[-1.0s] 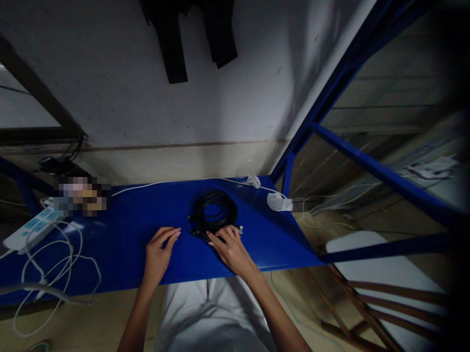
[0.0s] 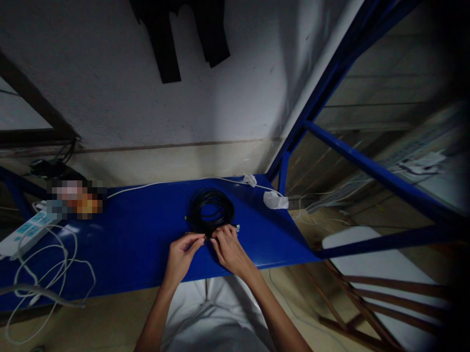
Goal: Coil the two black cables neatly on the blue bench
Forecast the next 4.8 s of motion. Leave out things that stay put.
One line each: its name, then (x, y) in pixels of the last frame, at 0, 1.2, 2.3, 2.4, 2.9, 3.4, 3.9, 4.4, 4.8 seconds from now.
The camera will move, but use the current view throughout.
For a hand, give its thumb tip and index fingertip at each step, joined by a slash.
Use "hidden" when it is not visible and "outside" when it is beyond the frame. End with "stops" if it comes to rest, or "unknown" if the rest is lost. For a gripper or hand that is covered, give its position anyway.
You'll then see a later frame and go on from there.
left hand: (203, 239)/(205, 236) (214, 239)/(223, 228) (217, 232)/(222, 224) (218, 232)/(222, 224) (218, 232)/(222, 225) (218, 234)/(224, 226) (221, 235)/(224, 233) stops
right hand: (213, 240)/(211, 240) (221, 235)/(216, 237) (227, 233)/(227, 235) (224, 235)/(225, 236) (221, 247)/(219, 244) (221, 243)/(218, 241) (220, 239)/(219, 237) (226, 238)/(232, 229) (224, 239)/(228, 230)

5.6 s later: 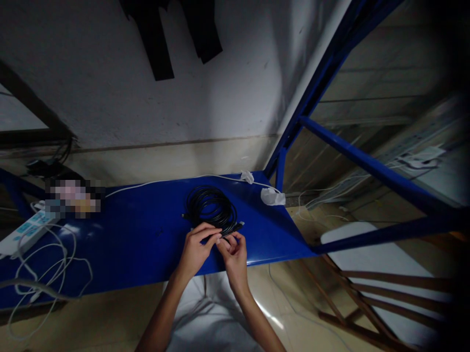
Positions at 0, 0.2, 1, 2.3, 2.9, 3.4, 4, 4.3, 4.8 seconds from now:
left hand: (220, 234)/(224, 230) (218, 233)/(222, 229) (215, 233)/(217, 236) (197, 207)/(191, 190) (191, 195)/(195, 187) (191, 196)/(194, 185) (162, 233)/(163, 228) (165, 218)/(166, 218) (207, 191)/(207, 191)
right hand: (218, 240)/(231, 234) (217, 240)/(232, 232) (218, 239)/(228, 232) (217, 238)/(223, 224) (222, 221)/(232, 209) (202, 190)/(199, 191) (207, 189)/(206, 188) (206, 192)/(207, 191) (207, 194)/(205, 189)

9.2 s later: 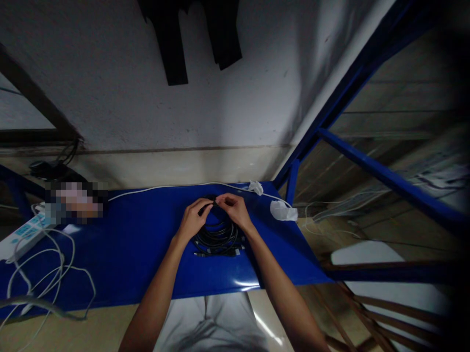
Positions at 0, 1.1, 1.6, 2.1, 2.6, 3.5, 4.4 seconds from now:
left hand: (212, 205)/(216, 203) (211, 206)/(211, 201) (213, 208)/(211, 201) (211, 204)/(213, 202) (219, 267)/(222, 233) (215, 248)/(217, 229) (207, 246)/(201, 214)
right hand: (216, 201)/(217, 200) (214, 205)/(209, 204) (216, 203)/(212, 199) (214, 216)/(214, 200) (222, 252)/(216, 243) (219, 239)/(215, 232) (214, 260)/(219, 216)

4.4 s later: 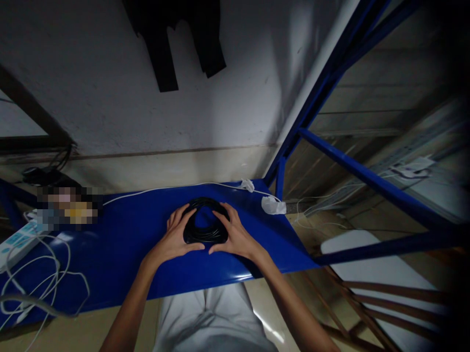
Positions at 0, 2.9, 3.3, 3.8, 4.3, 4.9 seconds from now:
left hand: (203, 242)/(196, 212) (115, 217)/(90, 216) (113, 217)/(95, 215) (118, 215)/(113, 213) stops
right hand: (210, 254)/(213, 213) (225, 225)/(226, 215) stops

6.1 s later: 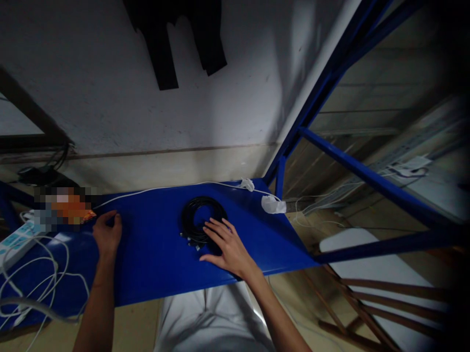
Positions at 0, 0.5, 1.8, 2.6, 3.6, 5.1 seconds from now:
coiled black cable bundle: (203, 220) (215, 215) (227, 214) stops
left hand: (118, 215)/(116, 212) (119, 214)/(118, 212) (136, 246)/(134, 241) (133, 247)/(133, 244) (132, 248)/(132, 244) (229, 233)/(232, 229)
right hand: (203, 257)/(204, 228) (216, 240)/(214, 227) (242, 237)/(247, 217) (243, 235)/(246, 217) (226, 236)/(224, 224) (238, 235)/(236, 221)

